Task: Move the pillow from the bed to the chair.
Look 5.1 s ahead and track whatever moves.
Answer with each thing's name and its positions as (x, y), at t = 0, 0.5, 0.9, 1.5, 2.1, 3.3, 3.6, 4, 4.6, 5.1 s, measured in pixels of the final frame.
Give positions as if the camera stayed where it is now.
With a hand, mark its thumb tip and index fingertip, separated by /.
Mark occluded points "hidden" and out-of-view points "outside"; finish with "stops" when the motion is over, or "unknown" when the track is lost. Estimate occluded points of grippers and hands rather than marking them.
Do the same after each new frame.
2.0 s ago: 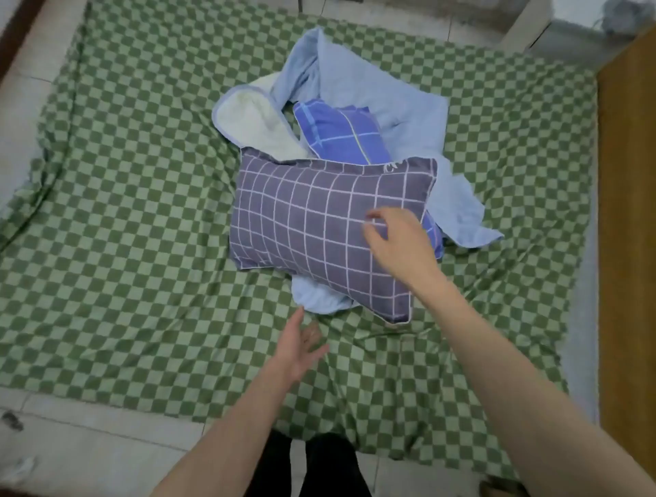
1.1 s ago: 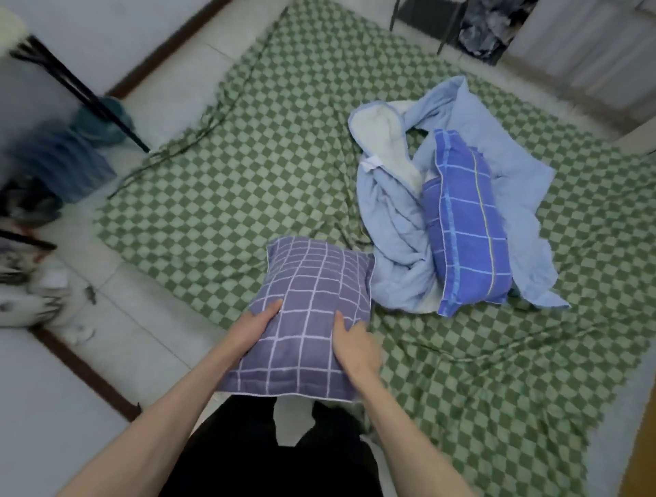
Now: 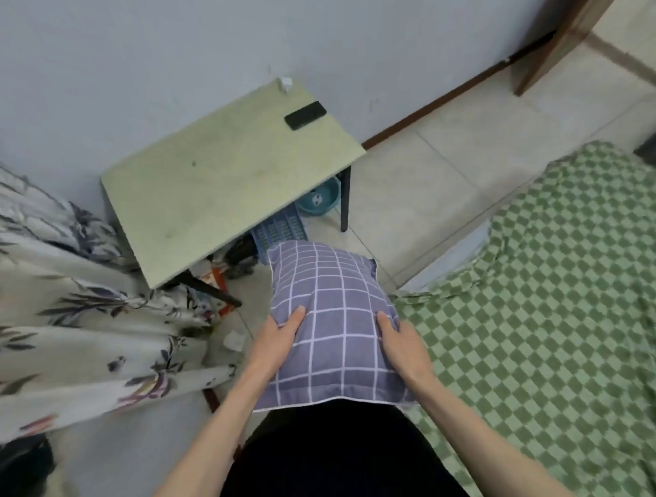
purple grid-pattern pillow: (328, 320) (383, 174) (465, 132) (586, 37) outside outside outside stops
left hand: (303, 301)/(281, 305) (372, 126)/(361, 145) (478, 69)/(461, 91) outside outside outside outside outside outside outside
right hand: (379, 309)/(380, 323) (423, 167)/(424, 193) (507, 114)/(501, 151) (649, 11)/(624, 44) outside outside outside outside outside outside

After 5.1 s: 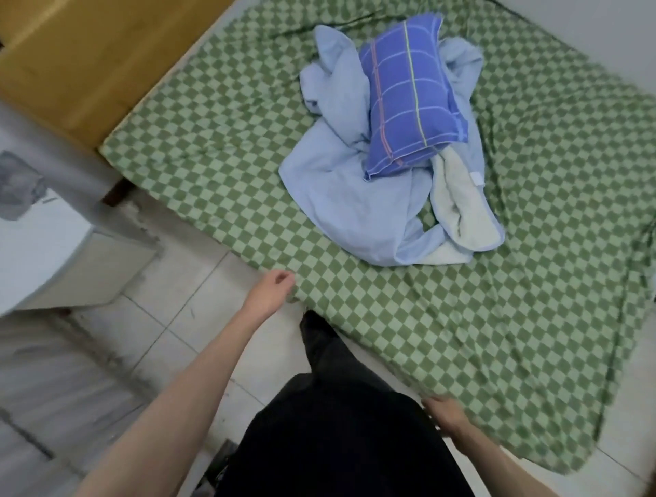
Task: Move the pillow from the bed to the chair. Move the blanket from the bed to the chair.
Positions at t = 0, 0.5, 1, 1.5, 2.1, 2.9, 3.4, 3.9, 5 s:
blue plaid pillow: (412, 94) (412, 94) (402, 71) (398, 102) (396, 244) outside outside outside outside
left hand: (295, 276)/(297, 280) (236, 231)/(238, 237) (376, 100)/(380, 115) (375, 113)/(376, 132) (378, 233)/(368, 224) outside outside outside (135, 439)/(131, 447)
right hand: (427, 409)/(423, 415) (349, 199)/(347, 211) (427, 87)/(445, 89) (405, 120)/(422, 144) (392, 291)/(370, 316) outside outside outside (290, 491)/(288, 485)

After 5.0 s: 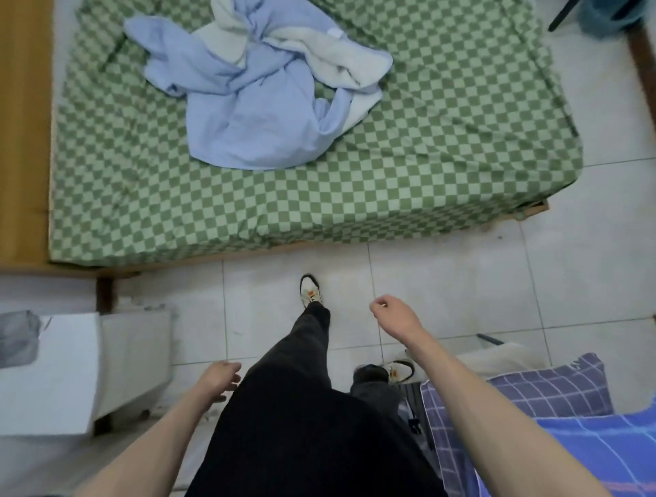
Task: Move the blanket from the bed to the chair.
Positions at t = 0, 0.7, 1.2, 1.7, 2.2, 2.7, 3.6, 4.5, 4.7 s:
light blue blanket: (261, 82) (261, 82) (261, 82) (281, 108) (280, 107) (251, 17) (292, 124) (308, 146) (314, 147)
left hand: (240, 371)/(243, 380) (249, 178)/(253, 188) (195, 159)/(199, 168) (221, 82)/(194, 96) (211, 70)/(210, 74) outside (219, 41)/(254, 12) (258, 48)/(239, 34) (273, 65)/(258, 67)
right hand: (372, 304)/(372, 308) (355, 264)/(355, 273) (272, 92)/(290, 98) (276, 43)/(292, 3) (278, 36)/(279, 30) outside outside (343, 81)/(351, 88) (332, 86)/(343, 93)

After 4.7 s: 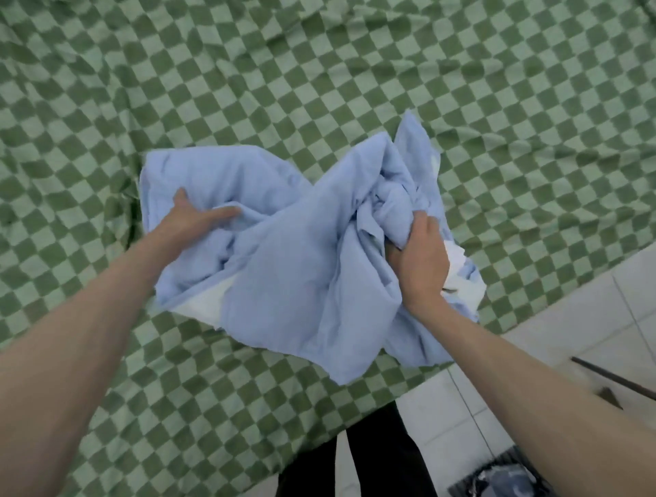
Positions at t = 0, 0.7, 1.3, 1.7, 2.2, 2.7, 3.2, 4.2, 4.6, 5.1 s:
light blue blanket: (313, 251) (320, 263) (321, 272) (321, 278) (320, 300) outside hidden outside outside outside
left hand: (240, 210)/(199, 205) (225, 232)/(166, 225) (243, 264)/(234, 276) (288, 281)/(267, 260) (306, 286)/(277, 263) unknown
right hand: (391, 231)/(408, 231) (397, 225)/(424, 191) (377, 252)/(382, 235) (329, 277)/(364, 251) (323, 288)/(339, 262) unknown

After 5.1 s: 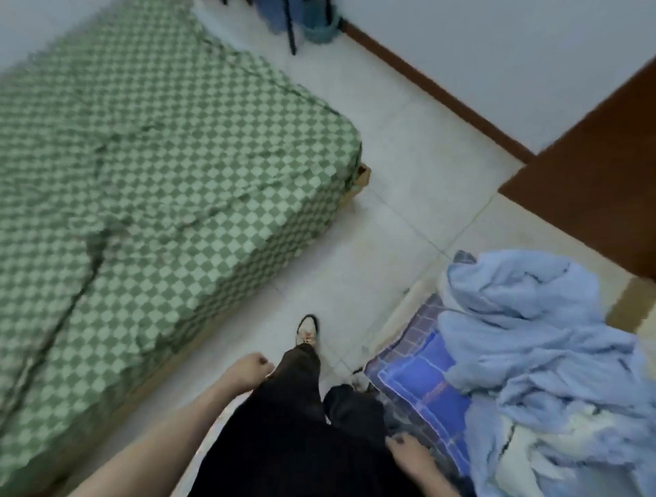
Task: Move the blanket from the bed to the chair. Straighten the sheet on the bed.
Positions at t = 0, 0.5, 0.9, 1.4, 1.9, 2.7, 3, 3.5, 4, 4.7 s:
green checkered sheet: (144, 205) (144, 205) (144, 205) (144, 205) (144, 205) outside outside outside outside outside
left hand: (271, 367)/(265, 377) outside outside/(9, 426) outside outside outside outside outside outside outside
right hand: (383, 440)/(381, 446) (168, 327)/(180, 324) (143, 332)/(140, 332) outside outside outside outside outside (34, 464)/(37, 457) (71, 438)/(86, 434)

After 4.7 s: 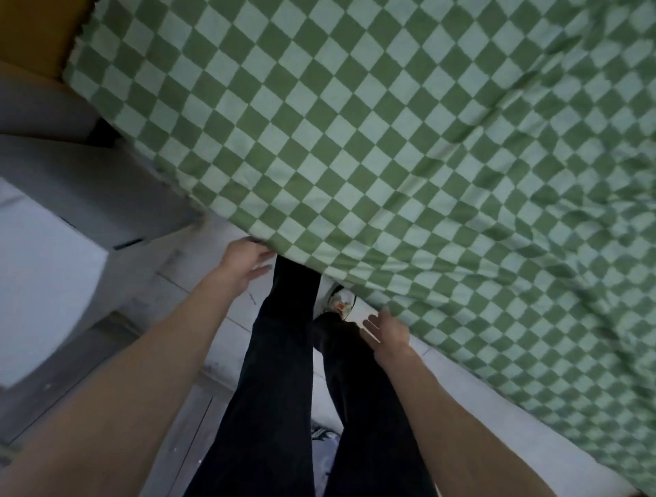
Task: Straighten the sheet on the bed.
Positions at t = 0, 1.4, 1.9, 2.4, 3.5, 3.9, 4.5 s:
green checkered sheet: (420, 164) (423, 246) (432, 258) (503, 318) (583, 378) (606, 386) outside
left hand: (269, 245)/(270, 238) (329, 287)/(330, 277) (331, 298)/(331, 299) (452, 386)/(442, 385) (559, 449)/(564, 432) (545, 451)/(556, 434) (625, 478)/(632, 456)
right hand: (379, 306)/(374, 309) (401, 340)/(404, 333) (409, 364)/(402, 356) (487, 407)/(478, 406) (532, 454)/(527, 450) (574, 470)/(555, 466) outside

